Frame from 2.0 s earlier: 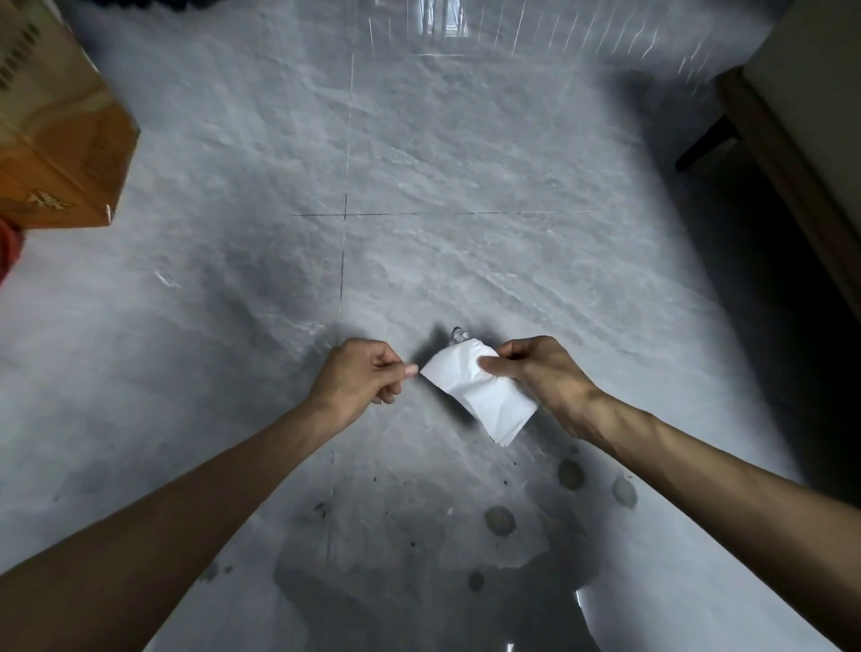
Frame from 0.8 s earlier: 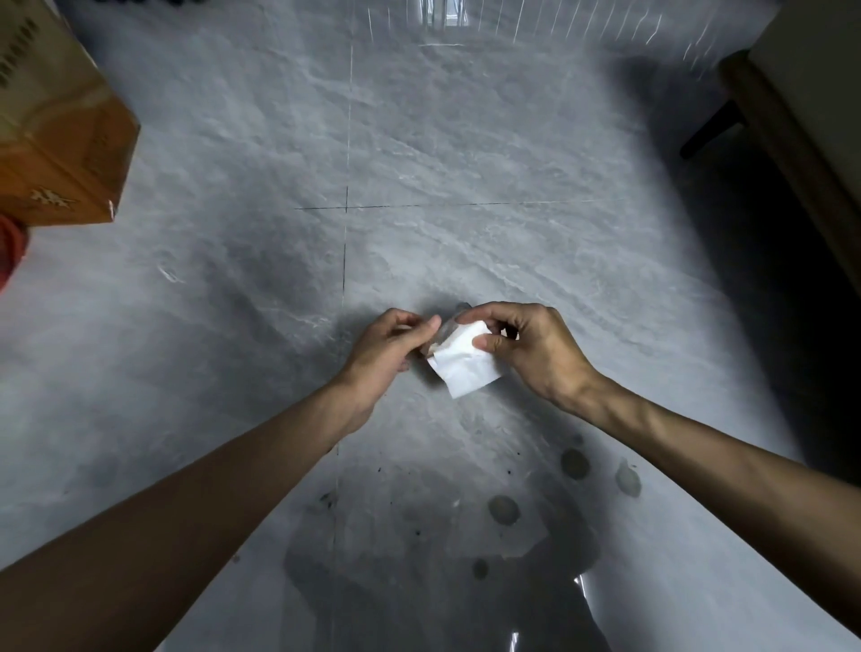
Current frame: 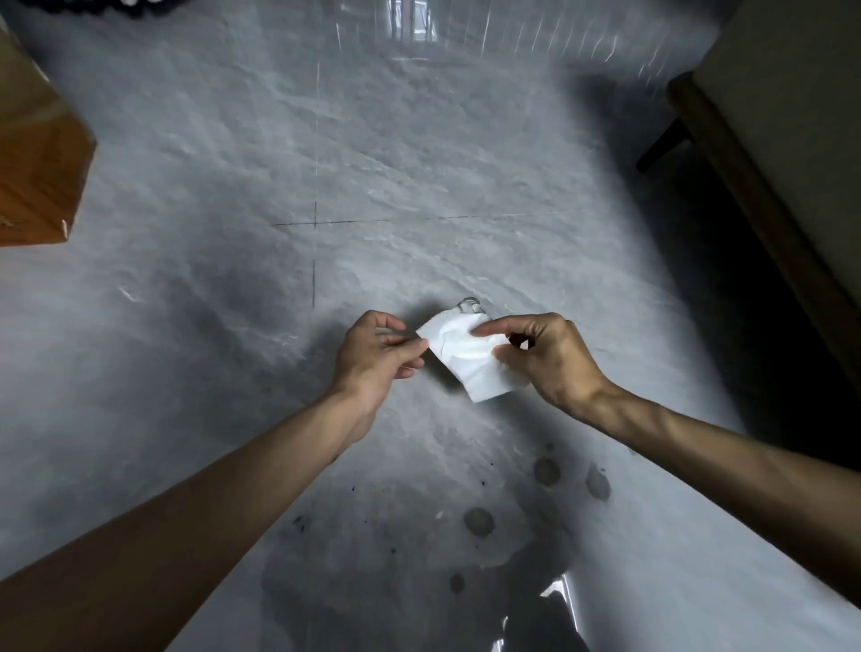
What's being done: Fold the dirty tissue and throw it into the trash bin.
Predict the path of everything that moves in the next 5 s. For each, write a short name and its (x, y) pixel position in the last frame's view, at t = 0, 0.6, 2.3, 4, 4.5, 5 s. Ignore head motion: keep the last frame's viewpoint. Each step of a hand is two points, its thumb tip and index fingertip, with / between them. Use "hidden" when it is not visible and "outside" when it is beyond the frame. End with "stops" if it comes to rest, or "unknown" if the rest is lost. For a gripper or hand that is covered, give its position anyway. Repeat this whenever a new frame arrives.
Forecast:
white paper tissue: (470, 351) (680, 418) (636, 423) (698, 556) outside outside
left hand: (429, 344)/(408, 330) (523, 402)/(501, 357) (410, 440)/(400, 414) (442, 467)/(428, 426) (504, 498)/(486, 461) (567, 537)/(556, 487)
right hand: (507, 349)/(480, 334) (712, 440)/(716, 430) (649, 474)/(635, 458) (681, 616)/(664, 584) outside outside

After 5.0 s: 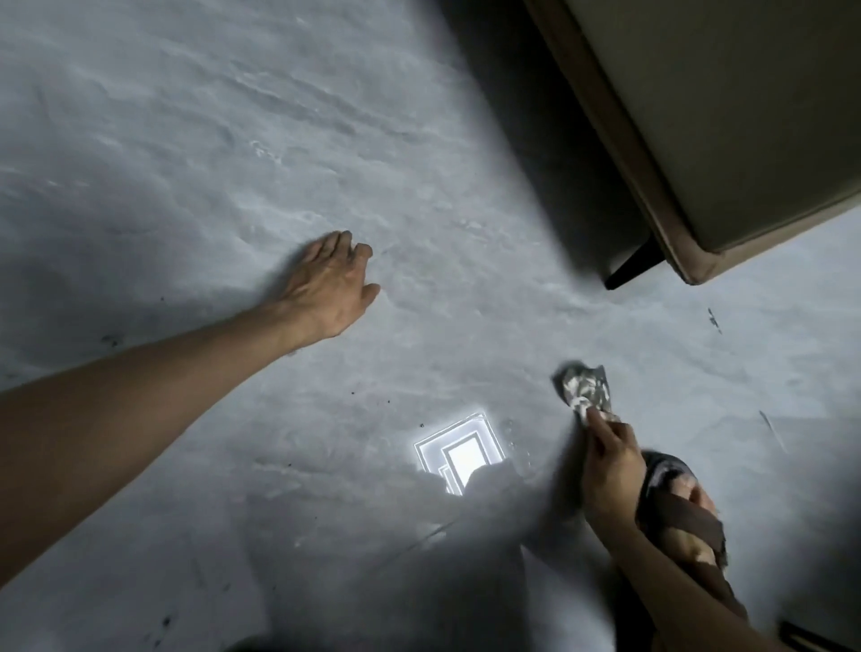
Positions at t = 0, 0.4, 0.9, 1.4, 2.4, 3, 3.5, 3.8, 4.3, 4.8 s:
white paper tissue: (585, 390) (519, 381) (421, 369) (377, 335) (336, 228) (401, 166) (475, 225) (250, 267) (134, 258) outside
left hand: (374, 283)/(362, 250) (379, 288)/(365, 260) (361, 286)/(353, 260) (259, 281)/(252, 253) (102, 350)/(89, 328) (250, 298)/(245, 269) (228, 317)/(232, 290) (140, 334)/(140, 306) outside outside

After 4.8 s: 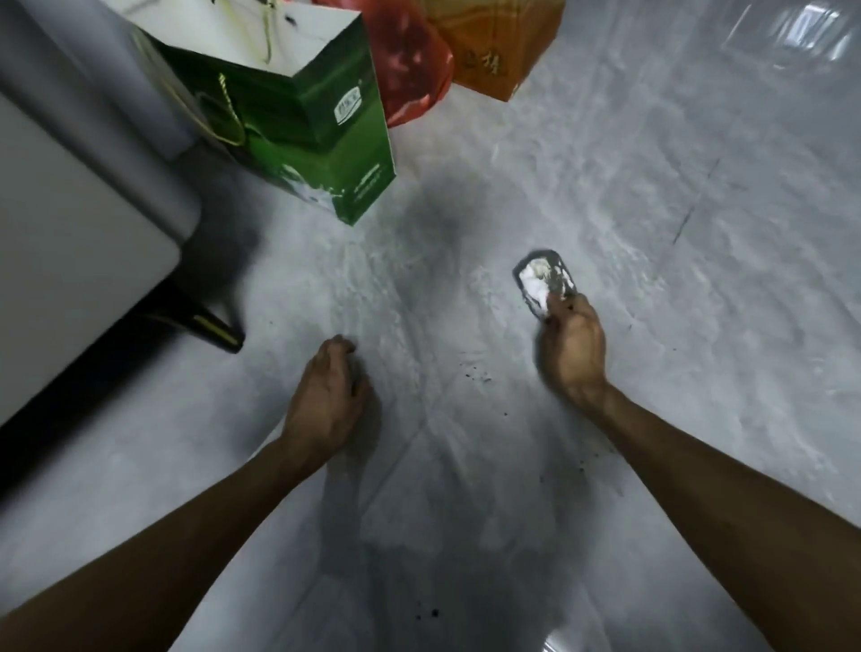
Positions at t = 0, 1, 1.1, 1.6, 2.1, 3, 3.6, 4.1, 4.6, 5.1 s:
white paper tissue: (543, 282) (322, 415) (391, 414) (478, 448) (498, 429) (621, 405) (631, 479) (650, 587) (577, 618) outside
left hand: (359, 373)/(347, 344) (270, 401)/(256, 372) (298, 395)/(288, 363) (381, 424)/(367, 396) (420, 462)/(386, 429) (407, 465)/(392, 452) (421, 482)/(407, 444) (454, 521)/(456, 509) (404, 525)/(404, 510) (368, 542)/(370, 531)
right hand: (541, 329)/(529, 309) (351, 411)/(360, 408) (411, 404)/(408, 399) (513, 435)/(499, 441) (540, 470)/(536, 460) (665, 443)/(639, 419) (677, 522)/(671, 502) (673, 642)/(677, 625) (519, 649)/(527, 602) outside

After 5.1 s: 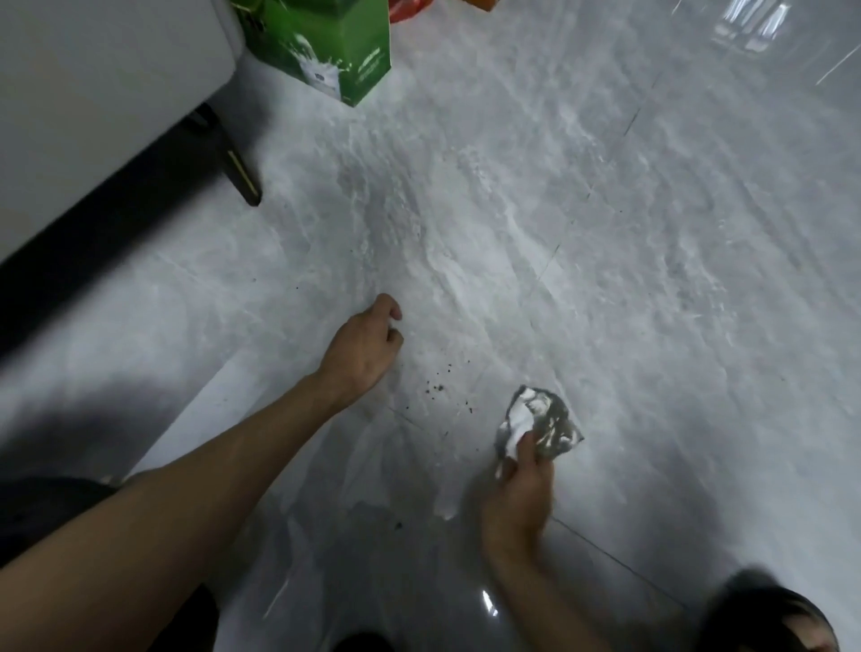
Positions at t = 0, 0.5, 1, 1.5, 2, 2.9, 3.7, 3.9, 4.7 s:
white paper tissue: (538, 423) (477, 429) (440, 481) (505, 399) (431, 346) (406, 380) (402, 399) (405, 406) (383, 444)
left hand: (394, 325)/(395, 318) (373, 328)/(373, 320) (368, 326)/(368, 317) (355, 331)/(353, 322) (350, 341)/(352, 316) (386, 389)/(390, 364) (391, 391)/(386, 378) (371, 384)/(366, 365) (320, 365)/(320, 354)
right hand: (514, 440)/(518, 431) (445, 479)/(474, 450) (399, 504)/(438, 484) (495, 422)/(535, 389) (434, 372)/(433, 332) (421, 398)/(423, 351) (388, 399)/(381, 387) (412, 402)/(410, 398) (385, 437)/(379, 428)

